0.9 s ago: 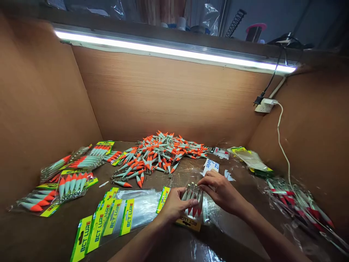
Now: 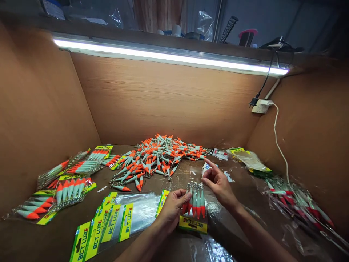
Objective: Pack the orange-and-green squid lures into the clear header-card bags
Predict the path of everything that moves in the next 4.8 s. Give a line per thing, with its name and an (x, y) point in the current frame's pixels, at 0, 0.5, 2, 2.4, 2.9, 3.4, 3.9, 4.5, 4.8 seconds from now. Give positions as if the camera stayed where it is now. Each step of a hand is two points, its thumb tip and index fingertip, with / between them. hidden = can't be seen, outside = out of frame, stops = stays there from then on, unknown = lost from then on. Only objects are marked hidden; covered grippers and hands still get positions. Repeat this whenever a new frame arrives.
clear header-card bag filled with lures: (195, 206) (194, 208) (186, 215) (188, 222) (189, 217) (191, 220) (193, 228) (192, 241) (192, 243)
left hand: (192, 192)/(193, 196) (194, 197)/(191, 199) (184, 183)/(188, 182) (187, 189)/(191, 195) (181, 181)/(185, 177) (189, 187)/(191, 183) (190, 199)/(192, 203) (193, 225)/(201, 214) (188, 258)/(196, 218)
right hand: (204, 177)/(202, 164) (199, 185)/(194, 183) (192, 181)/(186, 175) (186, 184)/(187, 187) (248, 168)/(244, 170) (198, 193)/(199, 196) (200, 199)/(197, 200) (204, 215)/(196, 214) (212, 229)/(200, 227)

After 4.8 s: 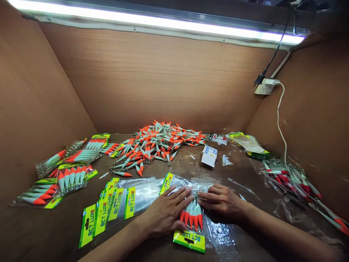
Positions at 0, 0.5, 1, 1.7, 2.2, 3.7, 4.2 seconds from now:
clear header-card bag filled with lures: (191, 219) (191, 220) (86, 168) (76, 176) stops
folded white card with blue lettering: (209, 156) (209, 156) (208, 156) (164, 168) (152, 170) (165, 181) (169, 178)
clear bag with yellow-green header card: (174, 183) (174, 183) (174, 183) (174, 183) (118, 195) (128, 192) (128, 192)
clear bag with yellow-green header card: (143, 198) (143, 198) (143, 198) (143, 198) (107, 215) (110, 216) (110, 216)
left hand: (188, 231)/(195, 198) (192, 210)/(190, 195) (95, 162)/(75, 155) (157, 183)/(154, 158) (159, 180)/(140, 158) (164, 193)/(165, 167) (164, 194)/(164, 167)
right hand: (210, 206)/(198, 205) (200, 197)/(198, 195) (212, 169)/(209, 159) (180, 189)/(177, 178) unknown

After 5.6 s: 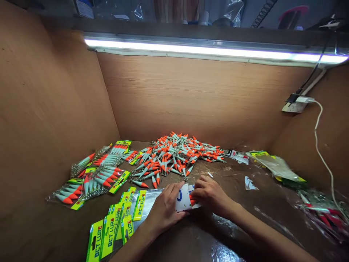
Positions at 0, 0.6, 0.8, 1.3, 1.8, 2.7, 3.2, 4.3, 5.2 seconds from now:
orange-and-green squid lure: (193, 203) (189, 200) (190, 202) (190, 202) (190, 203) (188, 201) (187, 200) (191, 206) (194, 210)
orange-and-green squid lure: (192, 196) (188, 194) (188, 192) (188, 197) (189, 198) (187, 197) (186, 196) (190, 201) (193, 205)
orange-and-green squid lure: hidden hidden hidden hidden hidden (187, 192) (186, 191) (190, 196) (193, 199)
orange-and-green squid lure: hidden hidden hidden hidden hidden hidden hidden (216, 166) (200, 194)
orange-and-green squid lure: hidden hidden hidden hidden hidden hidden hidden (226, 187) (249, 252)
left hand: (185, 213)/(186, 183) (183, 209)/(183, 180) (183, 208)/(183, 180) (179, 208)/(183, 180) (179, 207)/(183, 180) (180, 205)/(181, 179) (177, 206)/(179, 178) (182, 210)/(184, 183) (182, 214)/(187, 185)
right hand: (193, 197)/(192, 197) (191, 194)/(191, 191) (189, 192)/(192, 192) (191, 163)/(192, 166) (189, 149)/(189, 151) (185, 191)/(187, 192) (186, 155)/(188, 154) (218, 171)/(216, 169) (208, 195)/(207, 195)

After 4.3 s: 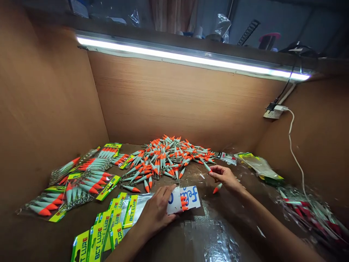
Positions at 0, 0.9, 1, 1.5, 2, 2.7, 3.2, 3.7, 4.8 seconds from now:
folded white card with blue lettering: (183, 199) (185, 203) (186, 204) (185, 206) (188, 204) (186, 204) (184, 206) (182, 209) (211, 197)
clear bag with yellow-green header card: (140, 208) (140, 208) (140, 208) (140, 208) (140, 208) (140, 208) (140, 208) (140, 208) (176, 211)
orange-and-green squid lure: (184, 209) (187, 212) (189, 214) (190, 217) (189, 215) (188, 214) (190, 216) hidden hidden
orange-and-green squid lure: (184, 204) (187, 207) (189, 209) (189, 211) (189, 209) (188, 209) (189, 211) hidden hidden
orange-and-green squid lure: (183, 199) (186, 202) (188, 203) (189, 206) (188, 204) (187, 204) (188, 205) hidden hidden
orange-and-green squid lure: (208, 168) (193, 196) (190, 194) (188, 200) (188, 198) (186, 198) (188, 200) hidden hidden
orange-and-green squid lure: (218, 188) (238, 247) (238, 247) (238, 247) (227, 230) (198, 193) (187, 194) hidden hidden
left hand: (175, 213)/(178, 186) (176, 218)/(181, 187) (177, 220)/(183, 188) (179, 222)/(183, 188) (179, 220)/(182, 187) (179, 220)/(181, 186) (178, 221)/(183, 188) (180, 223)/(180, 187) (180, 195)/(185, 194)
right hand: (209, 173)/(208, 170) (201, 197)/(200, 197) (195, 197)/(196, 197) (199, 200)/(196, 199) (229, 233)/(217, 215) (205, 195)/(206, 195) (187, 194)/(184, 192) (195, 225)/(182, 194) (214, 214)/(216, 199)

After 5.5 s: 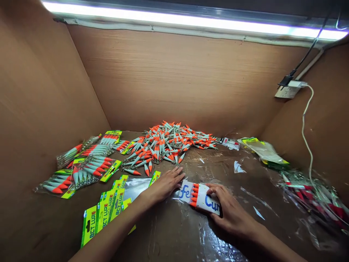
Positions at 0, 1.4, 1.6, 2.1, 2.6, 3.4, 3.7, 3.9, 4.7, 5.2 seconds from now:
folded white card with blue lettering: (202, 196) (199, 196) (199, 195) (197, 196) (192, 195) (196, 192) (201, 179) (177, 154) (171, 164) (169, 153)
clear bag with yellow-green header card: (169, 188) (160, 191) (159, 191) (162, 190) (159, 189) (161, 188) (168, 182) (180, 175) (185, 202) (180, 177)
left hand: (179, 186)/(187, 174) (185, 200)/(185, 201) (181, 194)/(184, 196) (186, 203)/(189, 203) (183, 206)/(185, 184) (191, 219)/(193, 178) (201, 195)/(201, 167) (190, 175)/(189, 158) (163, 155)/(180, 147) (183, 162)/(182, 148)
right hand: (219, 213)/(209, 198) (207, 210)/(199, 185) (208, 210)/(199, 180) (207, 210)/(195, 179) (203, 211)/(189, 187) (201, 211)/(192, 191) (201, 201)/(195, 164) (217, 179)/(220, 150) (216, 187)/(212, 172) (214, 192)/(207, 179)

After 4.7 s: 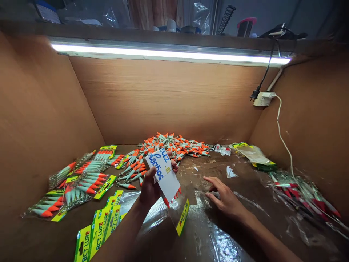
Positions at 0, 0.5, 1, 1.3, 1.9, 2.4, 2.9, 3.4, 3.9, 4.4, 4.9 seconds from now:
folded white card with blue lettering: (164, 173) (162, 163) (155, 163) (168, 183) (172, 175) (168, 180) (175, 175) (176, 184) (178, 184) (184, 168) (196, 161)
clear bag with yellow-green header card: (174, 205) (168, 183) (169, 186) (168, 221) (168, 213) (166, 217) (166, 218) (166, 238) (168, 240) (167, 241) (167, 223)
left hand: (156, 166)/(172, 157) (175, 170)/(174, 158) (159, 168)/(164, 158) (161, 175)/(177, 169) (153, 171)/(182, 174) (157, 173)/(183, 175) (160, 172)/(183, 177) (169, 222)/(172, 182) (170, 222)/(173, 184) (170, 223)/(171, 183) (168, 214)/(167, 176)
right hand: (209, 193)/(204, 179) (208, 198)/(201, 186) (207, 196)/(201, 184) (185, 175)/(183, 157) (175, 170)/(173, 156) (174, 173)/(168, 160) (180, 166)/(179, 156) (181, 172)/(180, 165) (182, 173)/(179, 167) (192, 160)/(191, 155) (187, 172)/(185, 172)

